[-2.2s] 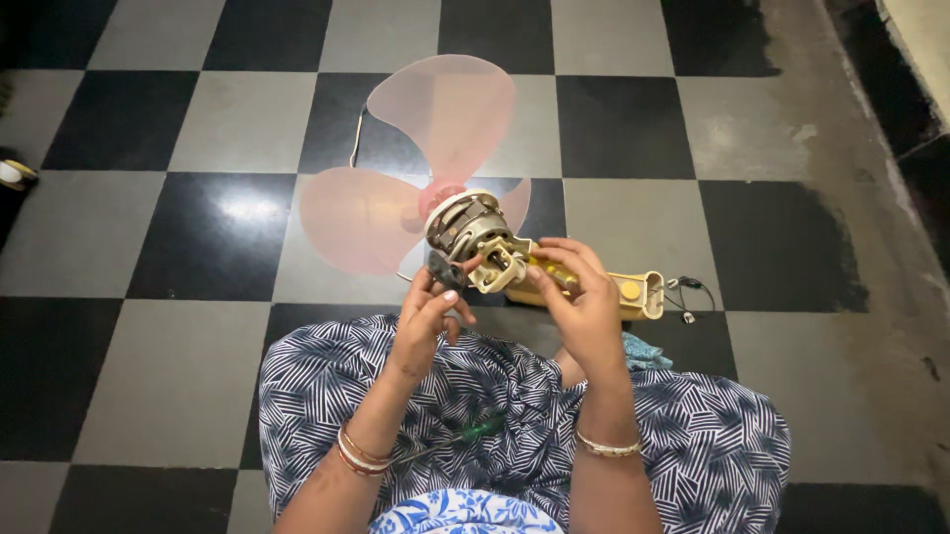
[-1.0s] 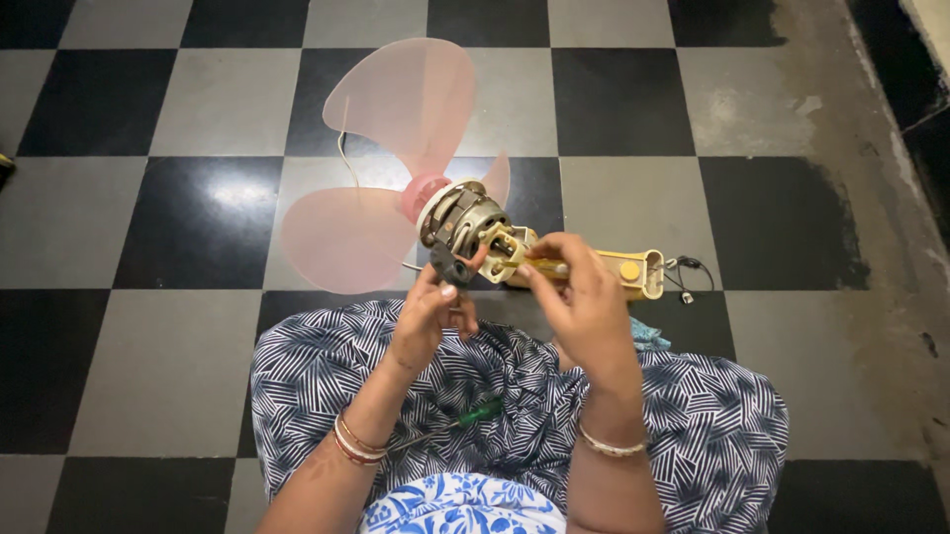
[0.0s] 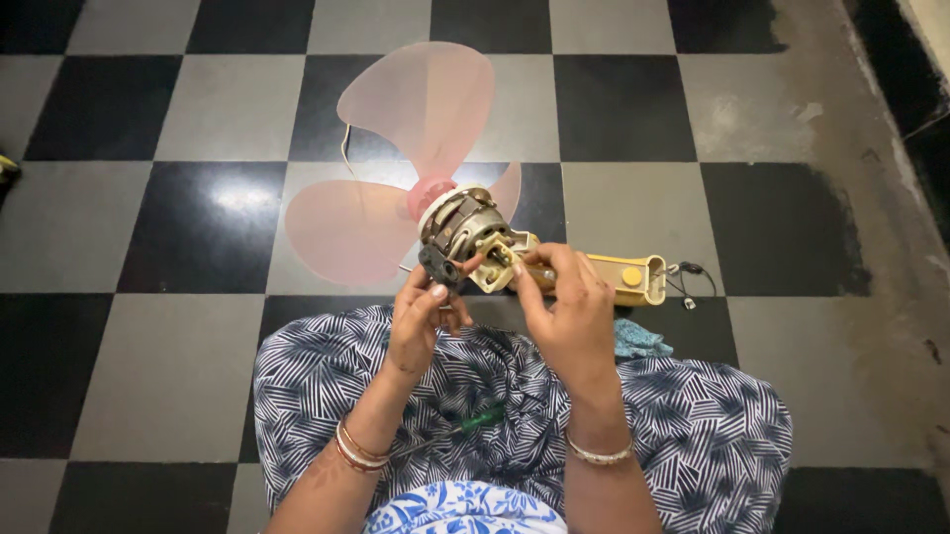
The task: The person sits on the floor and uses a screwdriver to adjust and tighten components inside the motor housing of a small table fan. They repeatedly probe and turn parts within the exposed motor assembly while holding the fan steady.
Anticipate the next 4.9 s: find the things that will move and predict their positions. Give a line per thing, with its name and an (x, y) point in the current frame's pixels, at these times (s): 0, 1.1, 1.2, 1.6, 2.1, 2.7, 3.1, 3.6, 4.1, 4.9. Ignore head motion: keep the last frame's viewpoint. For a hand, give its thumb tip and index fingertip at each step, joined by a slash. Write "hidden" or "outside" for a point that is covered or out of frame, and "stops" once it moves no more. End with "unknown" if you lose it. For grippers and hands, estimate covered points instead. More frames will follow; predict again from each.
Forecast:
yellow tester screwdriver: (531, 268) (508, 233) (515, 236) (560, 243) (512, 250) (510, 241) (524, 249) (536, 253) (515, 253) (547, 271)
left hand: (438, 289)/(453, 254) (447, 287)/(459, 260) (464, 300)/(468, 271) (547, 367)/(541, 327) (546, 373)/(542, 318) (547, 373)/(546, 332) (546, 377)/(544, 330) (548, 375)/(542, 329) (544, 381)/(543, 314) (539, 369)/(530, 331)
right hand: (520, 270)/(533, 260) (499, 235)/(513, 224) (506, 243)/(518, 230) (547, 239)/(559, 226) (501, 257)/(524, 246) (497, 246)/(521, 240) (509, 253)/(533, 249) (518, 254)/(541, 253) (514, 264)/(518, 242) (540, 273)/(561, 267)

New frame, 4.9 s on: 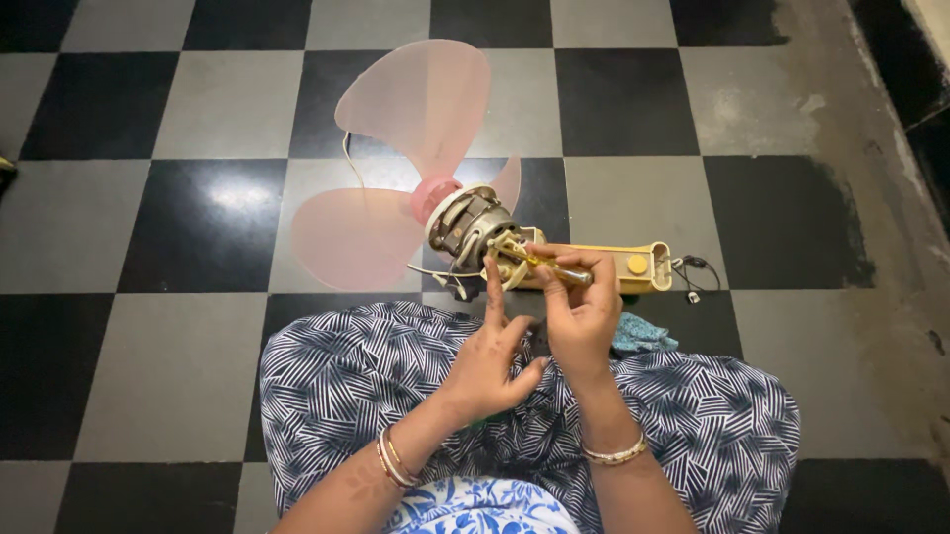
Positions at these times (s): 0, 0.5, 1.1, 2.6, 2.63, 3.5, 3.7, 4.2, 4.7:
table fan with pink blades and yellow stand: (471, 227) (476, 233) (474, 274) (482, 268) (481, 267) (500, 191) (512, 184) (600, 129) (595, 132)
yellow tester screwdriver: (549, 266) (561, 269) (544, 283) hidden hidden (586, 285) (602, 275) (625, 265) (609, 265)
left hand: (540, 363)/(531, 326) (465, 308)/(457, 270) (500, 298)/(485, 255) (451, 249)/(453, 263) (445, 246)/(452, 261) (439, 235)/(454, 226) (522, 301)/(514, 294) (499, 316)/(497, 311) (558, 317)/(562, 305)
right hand: (543, 267)/(563, 261) (560, 270)/(577, 266) (510, 281)/(518, 276) (489, 318)/(510, 294) (488, 315)/(509, 291) (543, 201)/(551, 228) (566, 190)/(558, 211) (634, 176)/(614, 190) (605, 175)/(596, 196)

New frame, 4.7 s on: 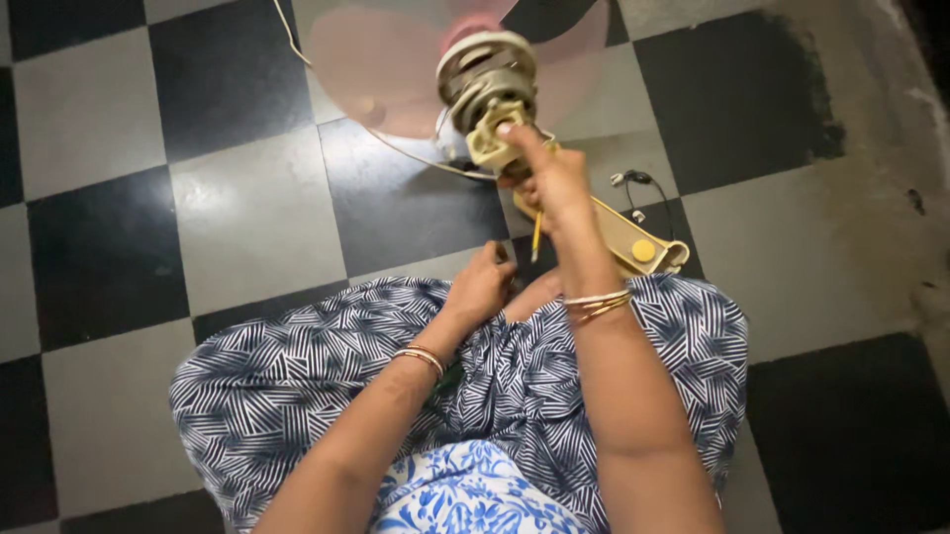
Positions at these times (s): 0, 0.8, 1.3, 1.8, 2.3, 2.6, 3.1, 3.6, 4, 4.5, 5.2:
table fan with pink blades and yellow stand: (488, 86) (410, 162) (429, 159) (376, 207) (361, 231) (359, 235) (351, 235) (355, 233) (356, 228) stops
yellow tester screwdriver: (537, 228) (484, 287) (490, 288) (455, 245) (443, 242) (439, 249) (462, 222) (403, 260) (401, 256) (398, 272) (411, 272)
left hand: (512, 286)/(514, 272) (438, 240)/(389, 191) (451, 247)/(376, 186) (449, 276)/(439, 251) (396, 286)/(423, 257) (373, 258)/(428, 244) (337, 272)/(417, 244) (353, 270)/(419, 243) (355, 265)/(419, 241) (348, 265)/(410, 234) (336, 264)/(421, 223)
right hand: (508, 133)/(511, 156) (468, 202)/(450, 216) (481, 205)/(459, 217) (417, 230)/(433, 244) (399, 240)/(423, 246) (396, 243)/(424, 260) (466, 212)/(474, 210) (412, 279)/(418, 253) (409, 274)/(412, 246) (400, 279)/(405, 266) (405, 274)/(413, 269)

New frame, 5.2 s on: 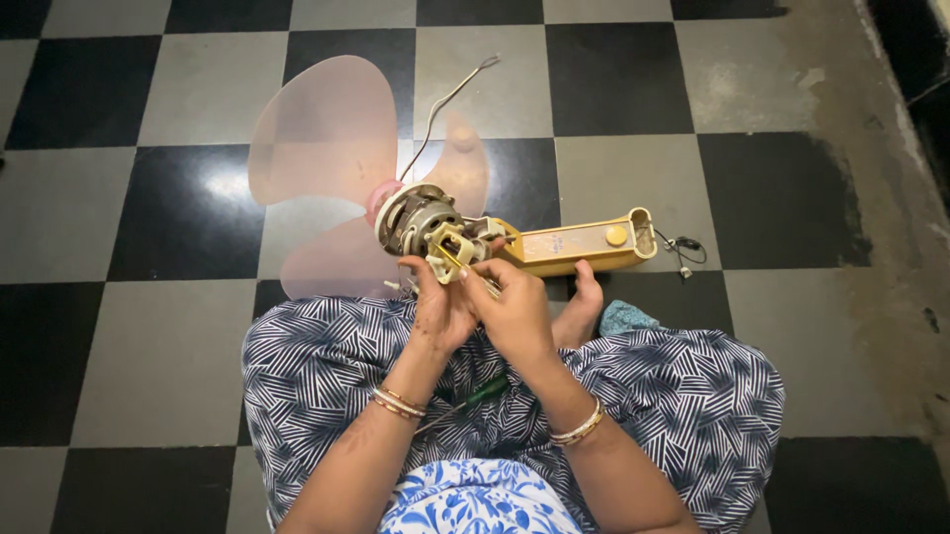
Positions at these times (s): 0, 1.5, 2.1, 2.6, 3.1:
yellow tester screwdriver: (471, 273) (465, 246) (468, 257) (472, 260) (476, 263)
left hand: (401, 254)/(481, 232) (431, 265)/(489, 259) (430, 266)/(483, 256) (425, 261)/(480, 241) (408, 258)/(496, 255)
right hand: (467, 274)/(471, 272) (476, 238)/(470, 248) (472, 256)/(484, 263) (458, 278)/(467, 258) (486, 249)/(479, 260)

